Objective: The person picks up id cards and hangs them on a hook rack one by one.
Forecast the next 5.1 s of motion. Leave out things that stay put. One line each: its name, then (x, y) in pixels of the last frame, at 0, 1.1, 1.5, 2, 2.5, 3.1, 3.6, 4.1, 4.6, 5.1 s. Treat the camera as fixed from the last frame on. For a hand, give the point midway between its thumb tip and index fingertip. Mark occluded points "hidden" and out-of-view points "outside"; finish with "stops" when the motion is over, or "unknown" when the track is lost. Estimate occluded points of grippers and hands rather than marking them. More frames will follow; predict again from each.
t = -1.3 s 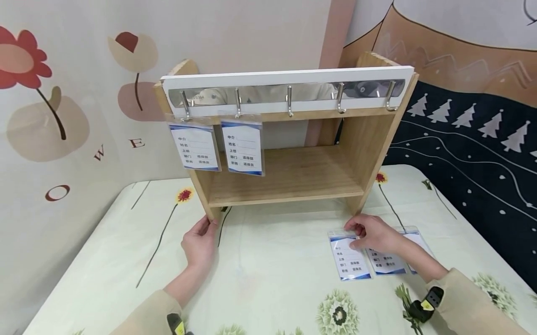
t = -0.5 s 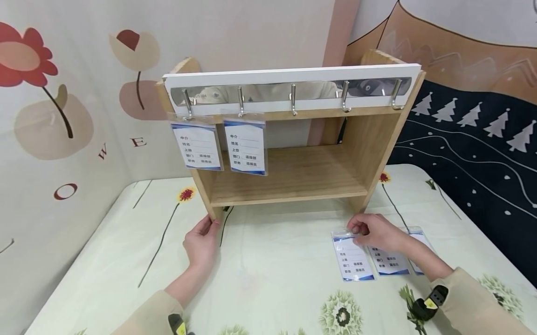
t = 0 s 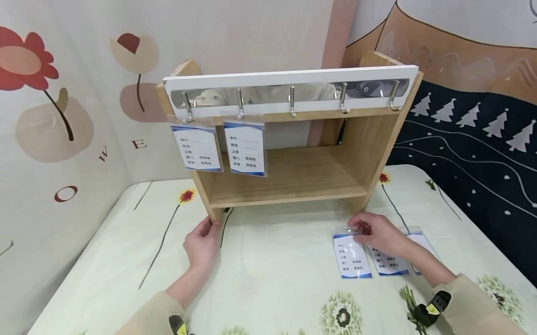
blue and white ID card: (352, 254) (344, 247) (341, 240) (337, 237) (335, 236) (335, 230) (335, 229) (337, 227) (334, 224) (328, 213)
right hand: (344, 233) (339, 223) (338, 219) (335, 216) (334, 216) (337, 214) (336, 212) (336, 210) (335, 208) (328, 196)

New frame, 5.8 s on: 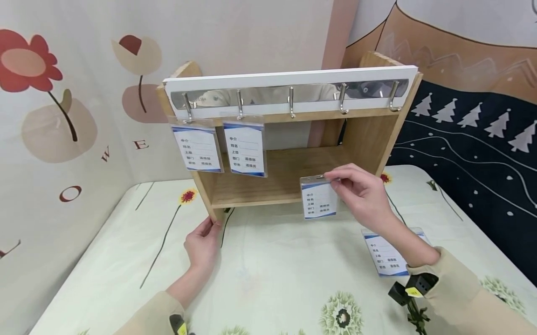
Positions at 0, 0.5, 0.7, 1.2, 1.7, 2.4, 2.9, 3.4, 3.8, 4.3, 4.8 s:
blue and white ID card: (319, 198) (314, 179) (315, 170) (309, 160) (300, 150) (292, 147) (291, 147) (292, 152) (292, 154) (290, 149) (291, 145)
right hand: (322, 181) (321, 163) (324, 151) (316, 138) (307, 125) (297, 121) (297, 117) (296, 117) (296, 117) (294, 117) (301, 136)

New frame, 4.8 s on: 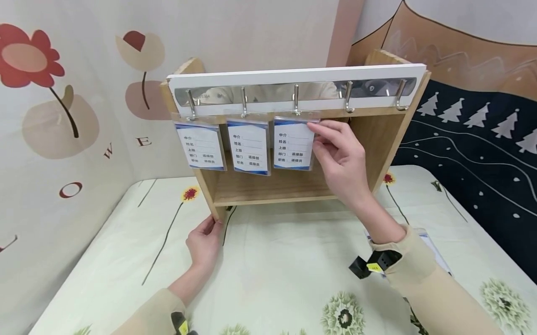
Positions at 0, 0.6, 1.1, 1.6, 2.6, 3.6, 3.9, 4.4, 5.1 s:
right hand: (306, 135) (325, 188) (345, 218) (356, 229) (366, 231) (375, 235) stops

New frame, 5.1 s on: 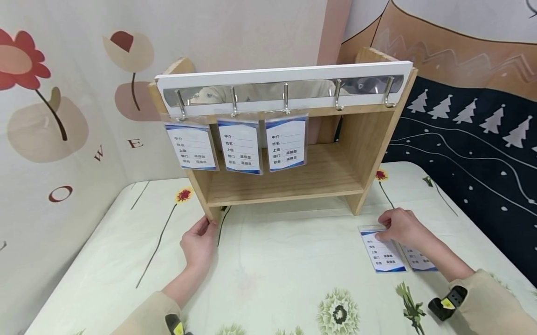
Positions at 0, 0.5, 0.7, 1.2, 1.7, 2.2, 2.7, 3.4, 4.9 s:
blue and white ID card: (382, 249) (383, 250) (383, 249) (383, 249) (385, 245) (376, 228) (369, 228) (356, 226) (336, 193)
right hand: (372, 230) (370, 230) (370, 231) (370, 232) (375, 225) (373, 211) (368, 210) (358, 211) (336, 176)

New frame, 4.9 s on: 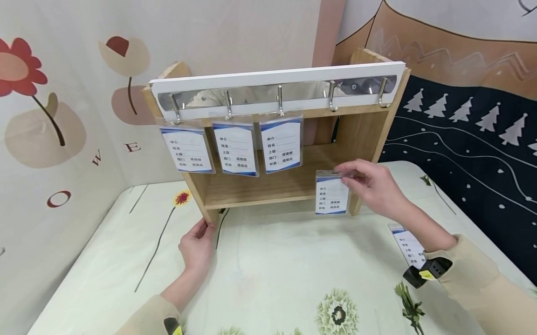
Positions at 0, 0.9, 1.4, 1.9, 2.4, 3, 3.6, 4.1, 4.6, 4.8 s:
blue and white ID card: (332, 194) (328, 171) (329, 157) (326, 151) (330, 145) (330, 141) (329, 144) (323, 138) (332, 138) (332, 138)
right hand: (333, 176) (330, 151) (336, 136) (340, 129) (339, 126) (337, 112) (332, 111) (339, 124) (355, 161) (363, 177)

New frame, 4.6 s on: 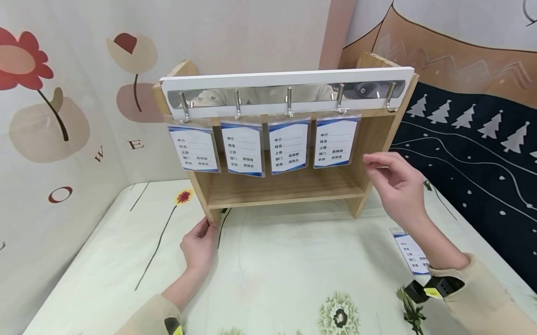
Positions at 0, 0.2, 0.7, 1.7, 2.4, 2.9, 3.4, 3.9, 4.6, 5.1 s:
blue and white ID card: (414, 252) (414, 252) (414, 252) (414, 252) (414, 252) (415, 254) (414, 254) (414, 254) (412, 252) (402, 247)
right hand: (361, 164) (367, 180) (385, 212) (403, 230) (406, 233) (405, 233) (405, 235) (403, 234) (404, 230) (399, 223)

